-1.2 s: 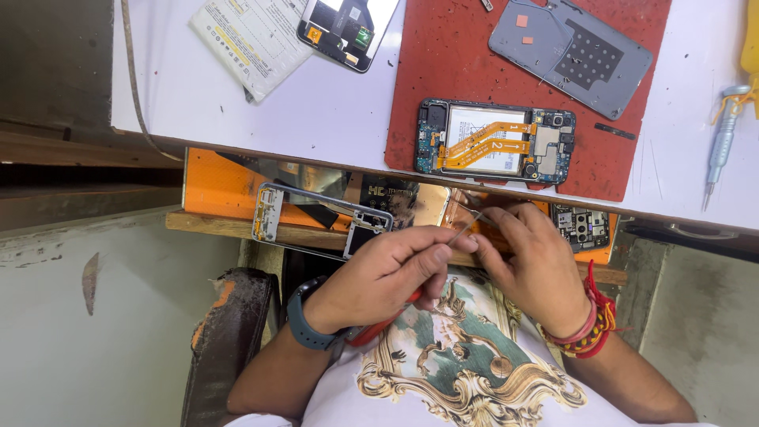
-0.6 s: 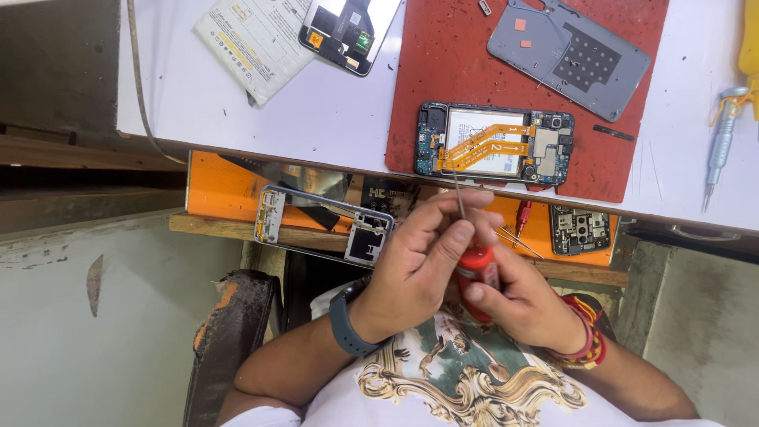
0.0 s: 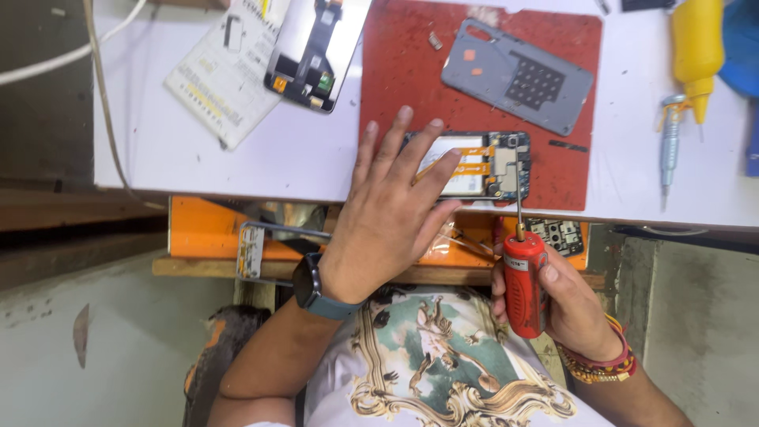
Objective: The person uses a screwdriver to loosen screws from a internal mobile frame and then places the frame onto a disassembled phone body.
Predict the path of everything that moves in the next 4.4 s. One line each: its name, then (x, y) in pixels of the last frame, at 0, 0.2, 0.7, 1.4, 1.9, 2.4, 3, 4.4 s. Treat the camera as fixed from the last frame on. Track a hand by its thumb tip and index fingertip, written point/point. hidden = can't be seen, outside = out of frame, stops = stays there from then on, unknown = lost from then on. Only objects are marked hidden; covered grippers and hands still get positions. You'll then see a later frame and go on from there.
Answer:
red electric screwdriver: (524, 280) (535, 277) (516, 277) (524, 293) (557, 298) (597, 296) hidden (613, 284)
left hand: (457, 208)/(454, 154) (456, 210)/(452, 150) (452, 212)/(446, 154) (454, 214)/(461, 163) (499, 232)/(514, 171) (505, 223)/(536, 164) (489, 214)/(530, 166) (483, 213)/(533, 168)
right hand: (549, 264)/(501, 248) (562, 262)/(517, 243) (539, 268)/(496, 251) (550, 269)/(496, 253) (590, 269)/(529, 252) (659, 288)/(581, 246) (751, 292)/(737, 232) (652, 262)/(586, 229)

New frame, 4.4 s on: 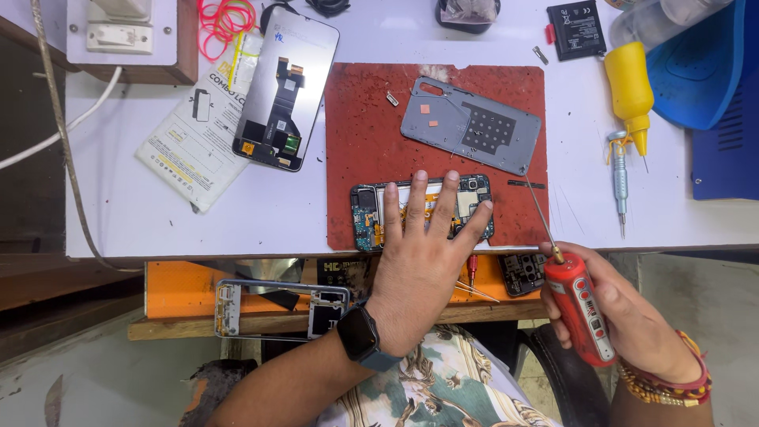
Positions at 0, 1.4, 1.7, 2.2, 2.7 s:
red electric screwdriver: (578, 306) (544, 307) (540, 306) (544, 304) (571, 302)
right hand: (607, 282)/(548, 253) (549, 286)/(518, 253) (542, 290)/(516, 253) (542, 288)/(519, 250) (581, 291)/(559, 247)

